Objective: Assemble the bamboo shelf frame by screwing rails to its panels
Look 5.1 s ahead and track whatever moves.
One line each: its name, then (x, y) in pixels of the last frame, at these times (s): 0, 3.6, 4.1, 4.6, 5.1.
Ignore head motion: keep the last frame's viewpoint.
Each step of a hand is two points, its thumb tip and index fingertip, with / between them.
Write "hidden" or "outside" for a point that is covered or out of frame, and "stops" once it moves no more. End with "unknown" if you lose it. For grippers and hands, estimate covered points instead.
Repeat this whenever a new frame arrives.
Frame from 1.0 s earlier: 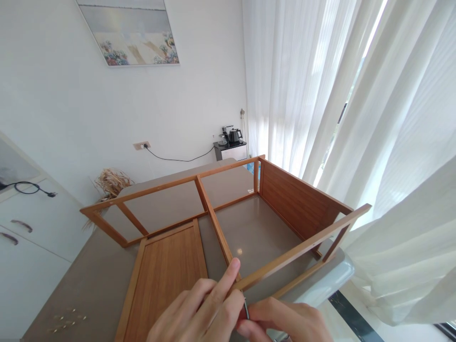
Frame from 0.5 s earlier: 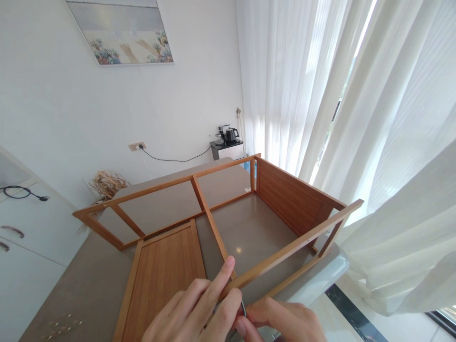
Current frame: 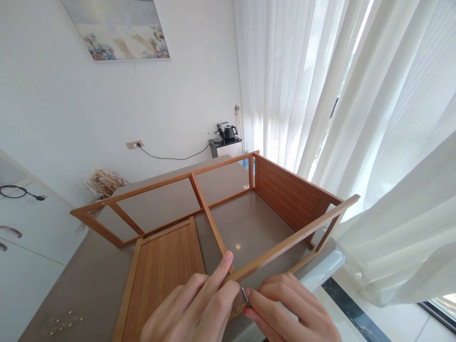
metal hex key: (246, 296) (241, 297) (242, 307) (243, 295) (241, 297)
right hand: (251, 304)/(248, 302) (242, 313)/(242, 321) (249, 325)/(248, 320) (258, 308)/(253, 309) (241, 312)/(238, 318)

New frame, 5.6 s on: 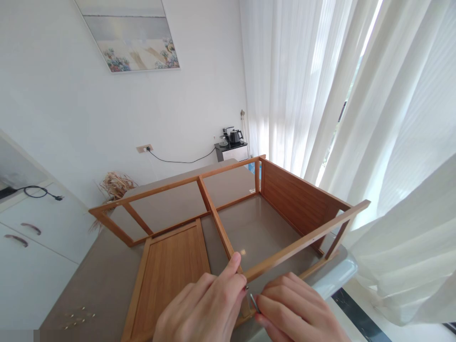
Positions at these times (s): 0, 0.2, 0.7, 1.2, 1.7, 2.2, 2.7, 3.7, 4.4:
metal hex key: (250, 297) (250, 296) (248, 295) (248, 309) (252, 298) stops

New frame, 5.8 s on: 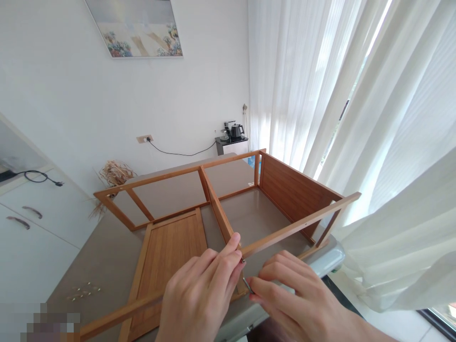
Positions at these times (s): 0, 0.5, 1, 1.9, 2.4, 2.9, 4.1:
metal hex key: (247, 283) (246, 268) (244, 266) (247, 272) (245, 266) stops
right hand: (260, 294)/(249, 292) (269, 274)/(253, 274) (267, 273)/(252, 271) (266, 278)/(252, 273) (269, 275)/(255, 272) (274, 277)/(253, 271) (253, 281)/(254, 286)

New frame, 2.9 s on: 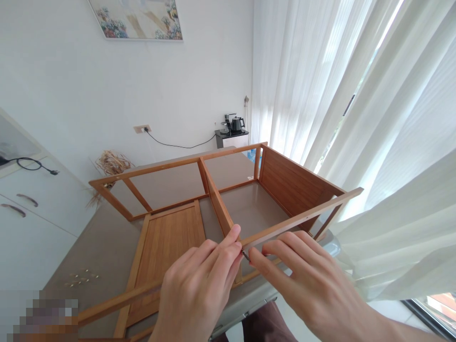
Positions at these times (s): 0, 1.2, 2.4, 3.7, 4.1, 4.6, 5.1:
left hand: (236, 255)/(238, 252) (232, 253)/(238, 251) (236, 252)/(240, 251) (235, 253)/(243, 241) (236, 251)/(236, 232) (236, 252)/(241, 238) (236, 251)/(242, 243)
right hand: (276, 269)/(254, 262) (253, 272)/(253, 277) (265, 268)/(257, 266) (262, 268)/(255, 263) (264, 265)/(255, 265) (269, 269)/(256, 262) (269, 271)/(259, 271)

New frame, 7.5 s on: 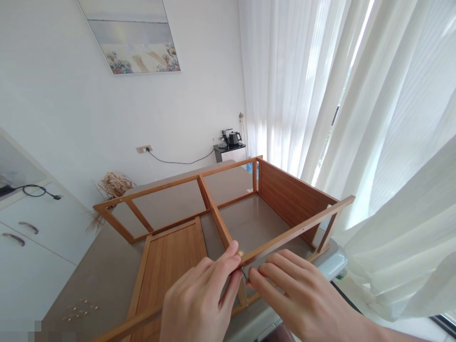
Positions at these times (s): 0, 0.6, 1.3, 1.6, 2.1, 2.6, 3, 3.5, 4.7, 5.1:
metal hex key: (245, 276) (246, 280) (246, 274) (245, 276) (244, 288) (247, 276) stops
right hand: (260, 288)/(260, 293) (256, 296)/(257, 303) (261, 288)/(262, 294) (256, 288)/(263, 303) (250, 298)/(254, 311) (257, 289)/(256, 292) (252, 288)/(258, 296) (249, 284)/(260, 306) (274, 274)/(266, 289) (274, 271)/(266, 287)

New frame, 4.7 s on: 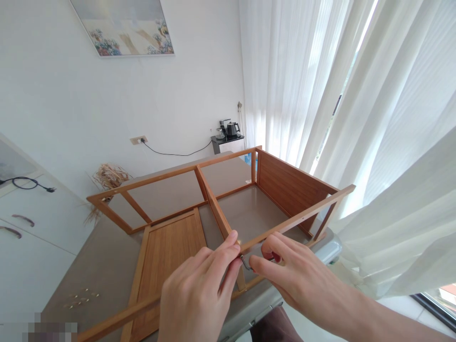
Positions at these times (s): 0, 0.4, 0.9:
right hand: (273, 261)/(265, 276) (274, 259)/(265, 274) (265, 256)/(260, 263)

